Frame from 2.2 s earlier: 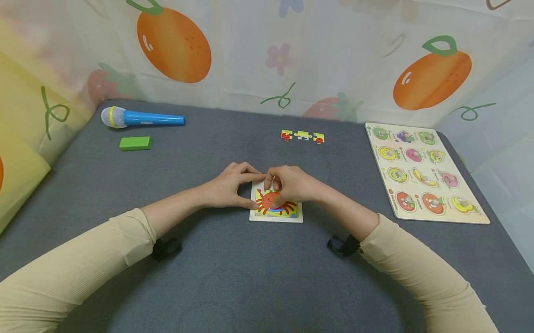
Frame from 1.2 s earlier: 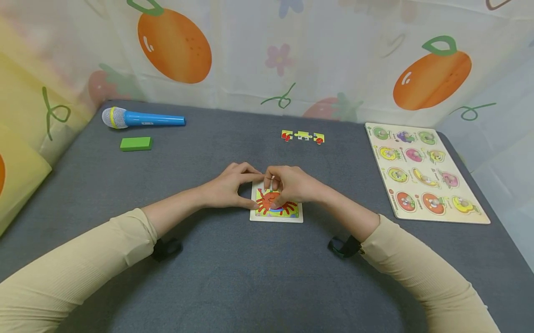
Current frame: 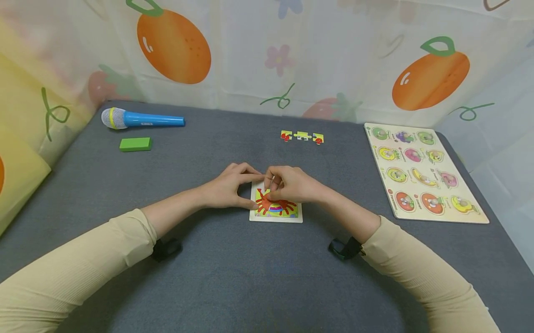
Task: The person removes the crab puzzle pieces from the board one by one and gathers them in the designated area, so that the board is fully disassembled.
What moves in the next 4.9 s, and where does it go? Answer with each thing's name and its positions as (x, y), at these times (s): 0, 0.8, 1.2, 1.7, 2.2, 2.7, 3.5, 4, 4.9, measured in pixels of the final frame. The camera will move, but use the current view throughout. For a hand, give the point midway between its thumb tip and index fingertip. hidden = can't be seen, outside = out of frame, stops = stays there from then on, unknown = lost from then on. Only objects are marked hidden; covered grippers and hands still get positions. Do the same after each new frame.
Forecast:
yellow puzzle piece with red crab legs: (262, 195) (262, 195) (262, 196) (262, 196) (262, 194) (262, 193) (268, 178) (277, 165) (284, 150)
right hand: (263, 193) (263, 193) (263, 196) (263, 196) (263, 193) (264, 193) (269, 177) (276, 164) (284, 149)

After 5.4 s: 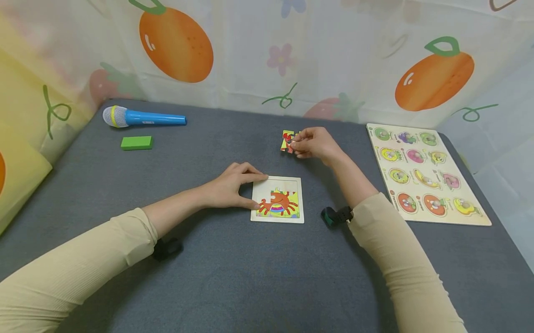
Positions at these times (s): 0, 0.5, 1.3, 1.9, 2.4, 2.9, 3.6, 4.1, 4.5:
right hand: (287, 144) (286, 145) (288, 146) (288, 146) (287, 146) (287, 146) (288, 144) (282, 153) (276, 169)

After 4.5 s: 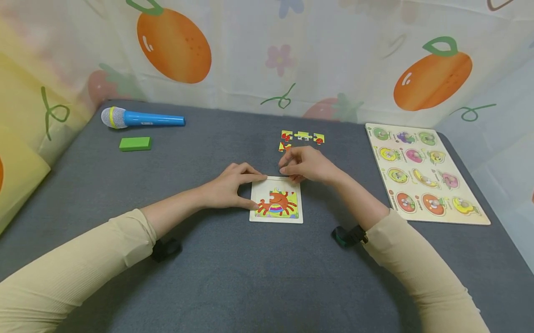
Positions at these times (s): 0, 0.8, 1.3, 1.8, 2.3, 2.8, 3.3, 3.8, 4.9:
right hand: (275, 170) (272, 189) (273, 195) stops

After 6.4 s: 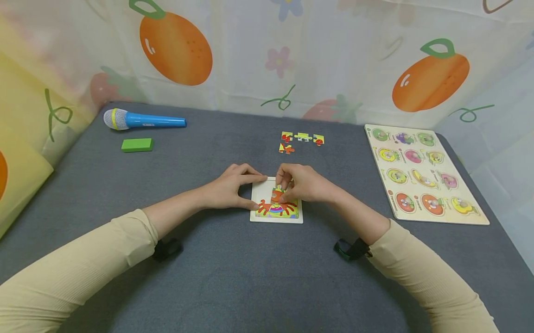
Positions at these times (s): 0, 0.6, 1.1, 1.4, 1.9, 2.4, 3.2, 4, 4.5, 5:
orange crab face puzzle piece: (278, 194) (278, 194) (279, 193) (280, 190) (285, 182) (295, 167) (305, 153) stops
right hand: (274, 192) (273, 187) (274, 184) (276, 181) (280, 171) (291, 159) (302, 147) stops

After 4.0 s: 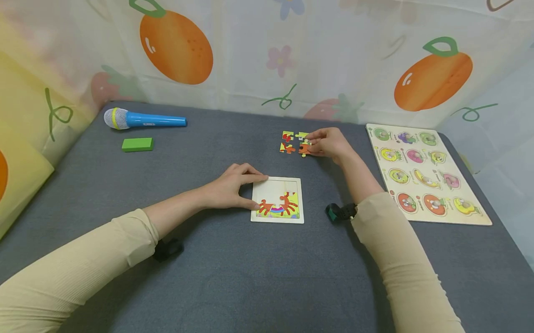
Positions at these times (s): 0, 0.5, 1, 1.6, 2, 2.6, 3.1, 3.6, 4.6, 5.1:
right hand: (302, 143) (301, 145) (301, 146) (301, 146) (302, 140) (295, 151) (287, 166) (284, 178) (283, 193) (284, 197)

